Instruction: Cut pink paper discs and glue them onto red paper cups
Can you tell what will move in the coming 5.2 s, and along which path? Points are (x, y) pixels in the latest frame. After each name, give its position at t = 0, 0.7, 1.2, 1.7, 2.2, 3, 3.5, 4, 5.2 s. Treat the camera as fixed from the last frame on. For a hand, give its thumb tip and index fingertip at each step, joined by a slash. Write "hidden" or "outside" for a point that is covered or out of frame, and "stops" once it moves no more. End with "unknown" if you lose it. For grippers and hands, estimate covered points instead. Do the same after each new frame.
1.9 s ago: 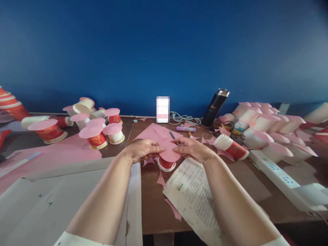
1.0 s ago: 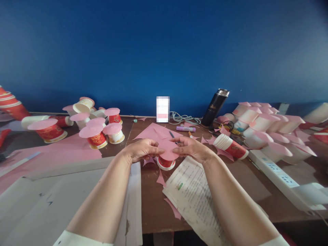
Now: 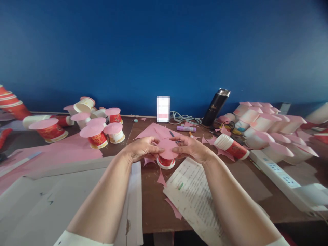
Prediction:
left hand: (165, 150)/(161, 142) (166, 151)/(162, 143) (165, 149)/(162, 143) (166, 155)/(162, 141) (166, 155)/(163, 140) (165, 152)/(162, 141) (167, 139)/(164, 142) (168, 140)/(164, 143) (168, 142)/(164, 143)
right hand: (173, 150)/(170, 139) (173, 151)/(170, 141) (173, 147)/(169, 140) (172, 156)/(168, 138) (170, 155)/(168, 139) (171, 148)/(168, 139) (168, 139)/(167, 141) (168, 141)/(165, 142) (168, 140)/(164, 143)

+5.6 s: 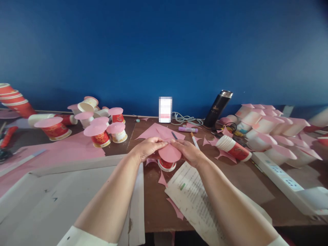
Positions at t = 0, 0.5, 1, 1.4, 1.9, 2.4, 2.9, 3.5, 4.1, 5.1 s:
left hand: (170, 142)/(167, 144) (169, 144)/(167, 145) (167, 146)/(166, 144) (165, 149)/(165, 145) (165, 148)/(165, 145) (166, 154)/(166, 145) (167, 158)/(167, 145) (165, 157)/(167, 144) (163, 149)/(165, 145) (162, 145)/(163, 146)
right hand: (171, 140)/(166, 143) (171, 142)/(167, 146) (175, 143)/(171, 145) (173, 152)/(170, 156) (173, 152)/(168, 155) (171, 158)/(168, 157) (170, 160)/(168, 158) (168, 159)/(168, 159) (172, 152)/(170, 157) (172, 146)/(170, 157)

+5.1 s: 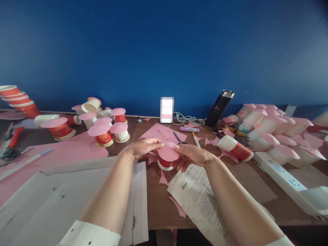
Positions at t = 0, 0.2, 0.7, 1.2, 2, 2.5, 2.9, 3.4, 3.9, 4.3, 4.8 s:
left hand: (165, 144)/(165, 146) (165, 145)/(165, 146) (165, 143)/(165, 146) (167, 142)/(167, 146) (169, 142)/(166, 148) (168, 142)/(167, 147) (167, 142)/(166, 147) (165, 145)/(164, 147) (165, 146)/(165, 148) (165, 150)/(167, 146) (164, 154)/(167, 146)
right hand: (174, 146)/(172, 157) (174, 145)/(172, 157) (174, 144)/(172, 158) (173, 143)/(171, 158) (168, 141)/(170, 157) (170, 141)/(172, 158) (171, 142)/(171, 159) (173, 144)/(169, 157) (173, 145)/(170, 157) (172, 151)/(171, 157) (172, 158)/(170, 157)

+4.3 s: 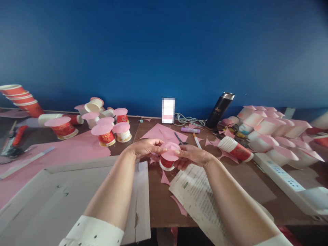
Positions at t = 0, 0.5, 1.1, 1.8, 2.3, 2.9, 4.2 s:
red paper cup with pink disc: (169, 156) (169, 156) (169, 156) (171, 149) (160, 131) (154, 126) (150, 126)
left hand: (167, 150)/(168, 146) (166, 153)/(168, 146) (167, 155)/(168, 144) (168, 163)/(173, 143) (160, 136)/(156, 121) (159, 133)/(150, 123) (156, 131)/(145, 127)
right hand: (174, 151)/(172, 156) (174, 157)/(172, 156) (172, 157)/(170, 157) (173, 163)/(169, 149) (174, 144)/(172, 138) (172, 145)/(168, 143) (167, 149)/(162, 149)

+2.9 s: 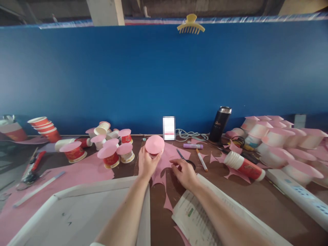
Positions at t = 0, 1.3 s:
right hand: (173, 165)/(169, 162) (168, 169)/(164, 169)

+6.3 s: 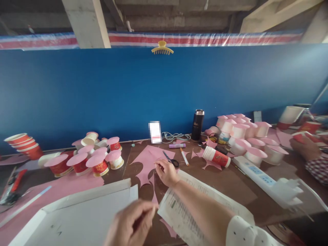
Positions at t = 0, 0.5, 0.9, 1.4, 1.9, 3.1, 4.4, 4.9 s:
black-handled scissors: (171, 161) (171, 161) (171, 161) (169, 160) (167, 151) (173, 150) (171, 152) (169, 154)
left hand: (151, 200)/(155, 198) (149, 157)/(151, 157) (149, 159)/(150, 160) (145, 157)/(146, 159) (146, 159)/(146, 162) (154, 165)/(154, 167) (152, 189)/(156, 182) unknown
right hand: (157, 164)/(153, 163) (157, 165)/(152, 163) (167, 157)/(165, 156) (171, 162)/(174, 161) (167, 151)/(166, 154) (172, 149)/(171, 147) (171, 151)/(170, 150) (168, 153)/(167, 152)

